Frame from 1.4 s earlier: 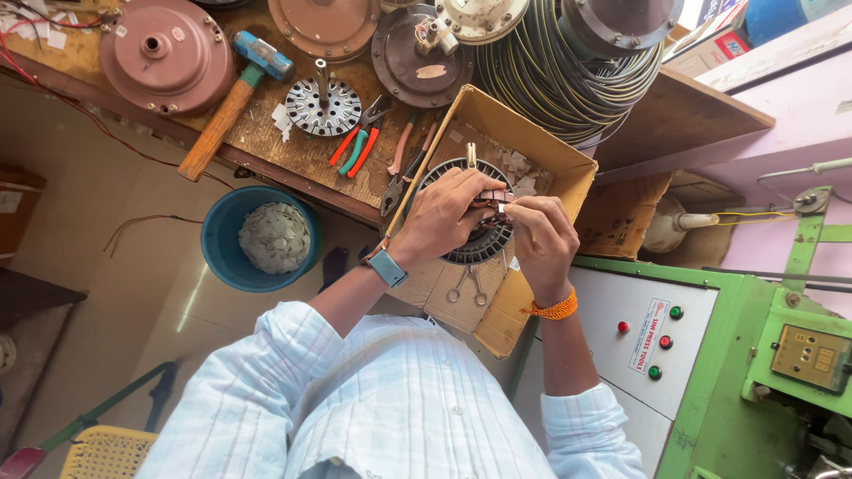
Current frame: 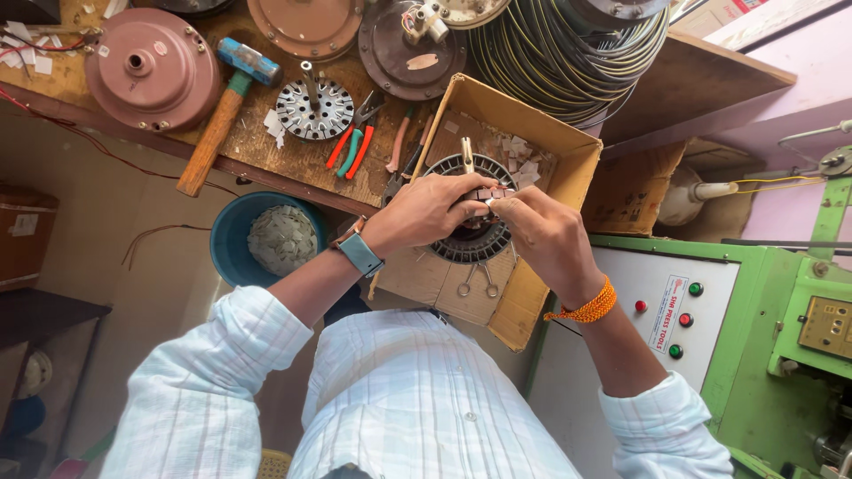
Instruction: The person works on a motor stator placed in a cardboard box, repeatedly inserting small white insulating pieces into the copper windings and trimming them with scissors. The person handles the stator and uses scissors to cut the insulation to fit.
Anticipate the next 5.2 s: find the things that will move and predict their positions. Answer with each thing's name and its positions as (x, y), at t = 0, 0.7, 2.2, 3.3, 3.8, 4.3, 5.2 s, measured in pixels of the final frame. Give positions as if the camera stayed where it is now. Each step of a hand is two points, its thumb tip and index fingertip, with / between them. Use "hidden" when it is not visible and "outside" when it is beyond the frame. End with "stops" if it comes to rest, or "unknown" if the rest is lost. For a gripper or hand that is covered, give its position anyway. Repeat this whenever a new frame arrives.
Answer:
copper-wound motor stator with shaft: (477, 198) (479, 202) (476, 200) (478, 231) (489, 221) (477, 221) (496, 205)
open cardboard box: (489, 210) (489, 210) (489, 210) (489, 210) (489, 210) (491, 208) (504, 202)
left hand: (487, 209)/(496, 182) (482, 209)/(488, 188) (493, 202)/(478, 177) (500, 260)/(487, 231) (501, 236)/(494, 207) (473, 235)/(493, 215) (512, 214)/(538, 185)
right hand: (503, 212)/(494, 201) (493, 217)/(485, 201) (491, 205)/(498, 174) (495, 252)/(504, 226) (557, 254)/(580, 227) (524, 292)/(547, 269) (569, 234)/(574, 222)

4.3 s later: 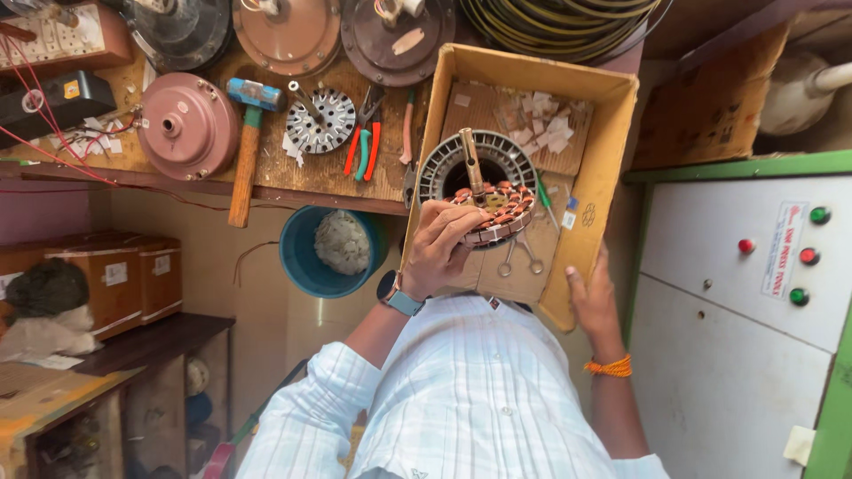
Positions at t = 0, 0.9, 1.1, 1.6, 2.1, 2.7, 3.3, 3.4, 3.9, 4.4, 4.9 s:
copper-wound motor stator with shaft: (487, 212) (507, 192) (508, 197) (492, 197) stops
steel scissors: (519, 247) (519, 247) (519, 247) (519, 247) (519, 247) (519, 247) (528, 263) (529, 265) (551, 310) (545, 292) (610, 268)
small white insulation piece: hidden hidden hidden hidden (568, 200) (516, 302) (523, 308) (528, 298) (551, 262) (545, 257) (534, 273)
left hand: (475, 234)/(482, 213) (506, 205)/(525, 170) (504, 210)/(527, 168) (384, 233)/(372, 180) (511, 298)/(531, 280) (514, 305)/(511, 295) (519, 303)/(521, 300) (525, 296)/(525, 293) (548, 257)/(547, 256) (545, 252)/(543, 254) (538, 277)/(547, 259)
right hand: (570, 269)/(597, 238) (597, 204)/(600, 190) (588, 143)/(588, 131) (564, 123)/(560, 113) (578, 205)/(576, 194) (532, 284)/(559, 259) (531, 299)/(569, 269) (532, 301)/(571, 270) (546, 357)/(530, 326) (544, 349)/(530, 326) (567, 309)/(568, 279)

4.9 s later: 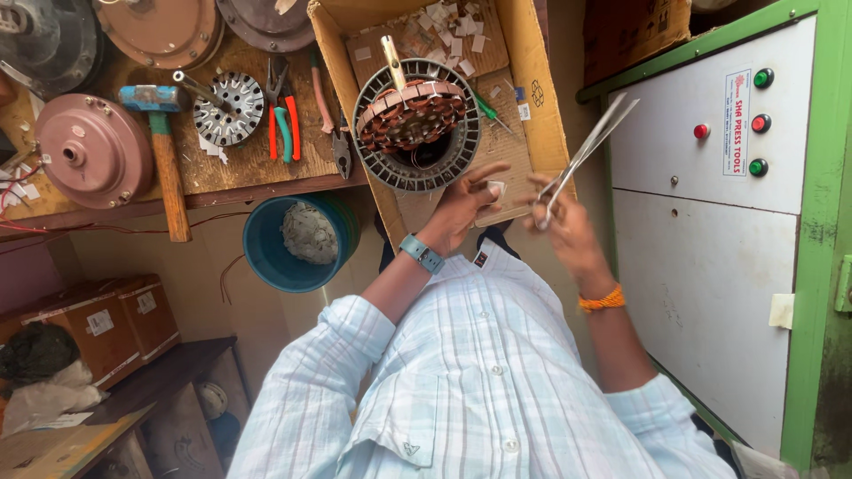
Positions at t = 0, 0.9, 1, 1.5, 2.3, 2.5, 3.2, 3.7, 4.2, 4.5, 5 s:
steel scissors: (575, 165) (557, 179) (558, 177) (515, 208) (517, 214) (518, 219) (584, 173) (591, 154) (514, 226) (513, 223) (611, 170)
small white insulation piece: (495, 189) (510, 201) (509, 198) (496, 174) (495, 175) (497, 178) (509, 181) (525, 194) (507, 182) stops
left hand: (499, 192)/(506, 171) (505, 200)/(507, 194) (506, 201)/(512, 191) (490, 169)/(493, 167) (491, 169)/(492, 170) (492, 171)/(492, 173) (500, 174)/(508, 173) (516, 192)/(520, 187) (503, 177)/(504, 174) (498, 175)/(500, 175) (500, 179)/(500, 180)
right hand: (530, 212)/(527, 183) (506, 202)/(521, 190) (506, 198)/(521, 186) (503, 255)/(493, 232) (515, 264)/(501, 243) (524, 264)/(504, 245) (525, 200)/(535, 176) (532, 193)/(539, 176) (506, 285)/(491, 251) (507, 280)/(497, 256) (526, 201)/(538, 170)

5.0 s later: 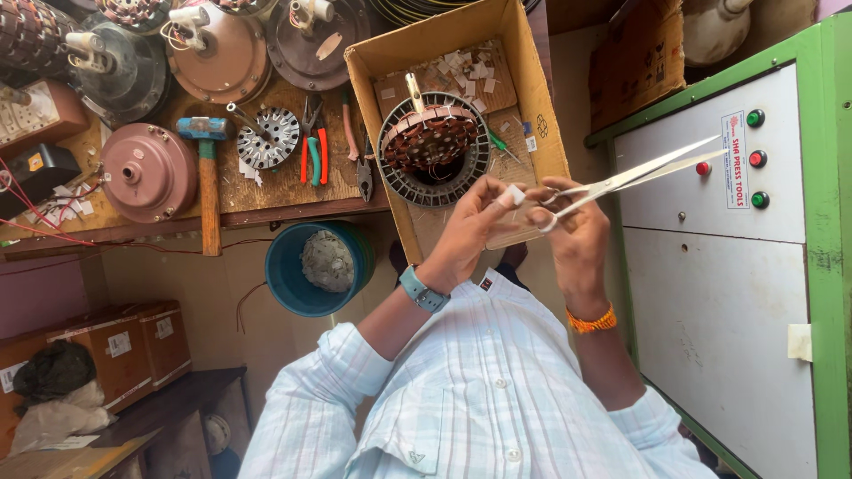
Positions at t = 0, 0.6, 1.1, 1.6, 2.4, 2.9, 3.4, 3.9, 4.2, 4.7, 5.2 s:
steel scissors: (610, 185) (561, 166) (519, 217) (516, 218) (486, 201) stops
small white insulation piece: (515, 194) (519, 188) (510, 177) (506, 180) (462, 217) (460, 225) (453, 227) (459, 210) (465, 202) (462, 210) (462, 225)
left hand: (510, 194)/(509, 196) (515, 182)/(519, 177) (504, 171)/(507, 171) (501, 174)/(503, 173) (451, 217)/(451, 215) (453, 226)/(454, 222) (449, 224)/(452, 221) (459, 225)/(453, 208) (465, 208)/(460, 202) (452, 215)/(452, 208) (459, 226)/(460, 227)
right hand: (533, 213)/(545, 188) (527, 221)/(522, 196) (514, 277)/(495, 251) (506, 275)/(494, 252) (512, 194)/(516, 174) (469, 228)/(468, 218) (458, 226)/(458, 220) (460, 207)/(463, 202) (473, 211)/(467, 192) (465, 212)/(473, 202) (467, 231)/(467, 221)

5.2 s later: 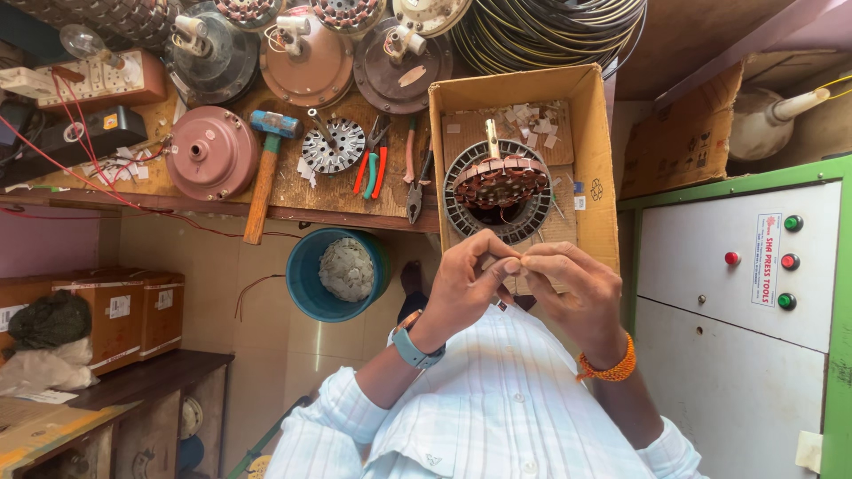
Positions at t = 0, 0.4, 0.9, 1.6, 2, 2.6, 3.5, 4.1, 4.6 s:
small white insulation piece: (519, 262) (511, 255) (515, 258) hidden hidden (516, 201) (531, 172) (523, 174) (511, 172)
left hand: (515, 262)/(514, 263) (508, 256)/(501, 255) (512, 266)/(514, 247) (518, 270)/(512, 265) (497, 199)/(491, 167) (511, 188)/(516, 144) (516, 185)/(521, 155) (516, 188)/(519, 160) (515, 192)/(510, 138)
right hand: (523, 268)/(527, 260) (515, 255)/(517, 249) (523, 254)/(516, 248) (531, 266)/(522, 270) (564, 188)/(567, 187) (521, 198)/(527, 195) (540, 172)/(545, 170) (531, 176)/(527, 165) (519, 170)/(515, 159)

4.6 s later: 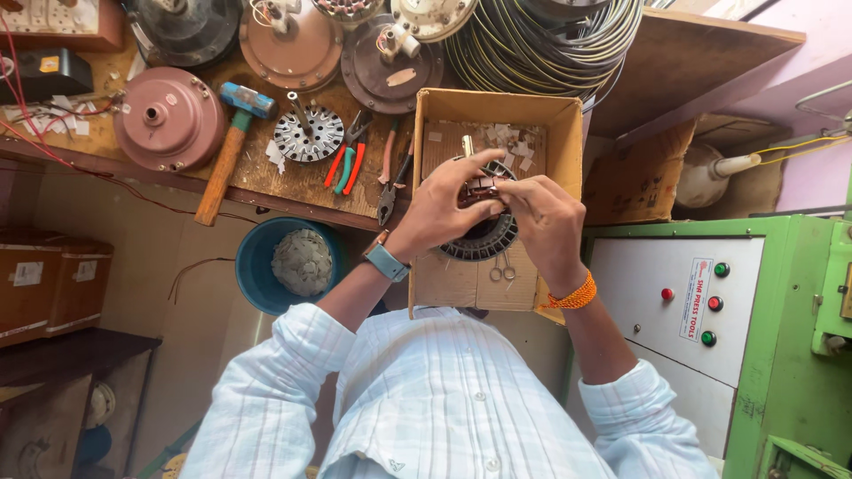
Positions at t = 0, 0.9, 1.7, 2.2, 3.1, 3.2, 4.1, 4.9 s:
copper-wound motor stator with shaft: (477, 190) (476, 195) (479, 200) (477, 193) (485, 204) (486, 205) (485, 207) (482, 200)
small white insulation piece: (494, 190) (489, 197) (489, 205) (487, 197) (497, 207) (497, 209) hidden hidden
left hand: (494, 210)/(496, 158) (485, 206)/(497, 178) (488, 214)/(498, 183) (489, 201)/(474, 174) (494, 212)/(486, 186) (494, 214)/(488, 188) (498, 225)/(485, 200) (494, 207)/(487, 179)
right hand: (502, 190)/(500, 178) (498, 209)/(494, 196) (489, 207)/(498, 184) (491, 201)/(494, 173) (503, 210)/(504, 183) (502, 214)/(505, 187) (494, 226)/(500, 194) (503, 219)/(503, 203)

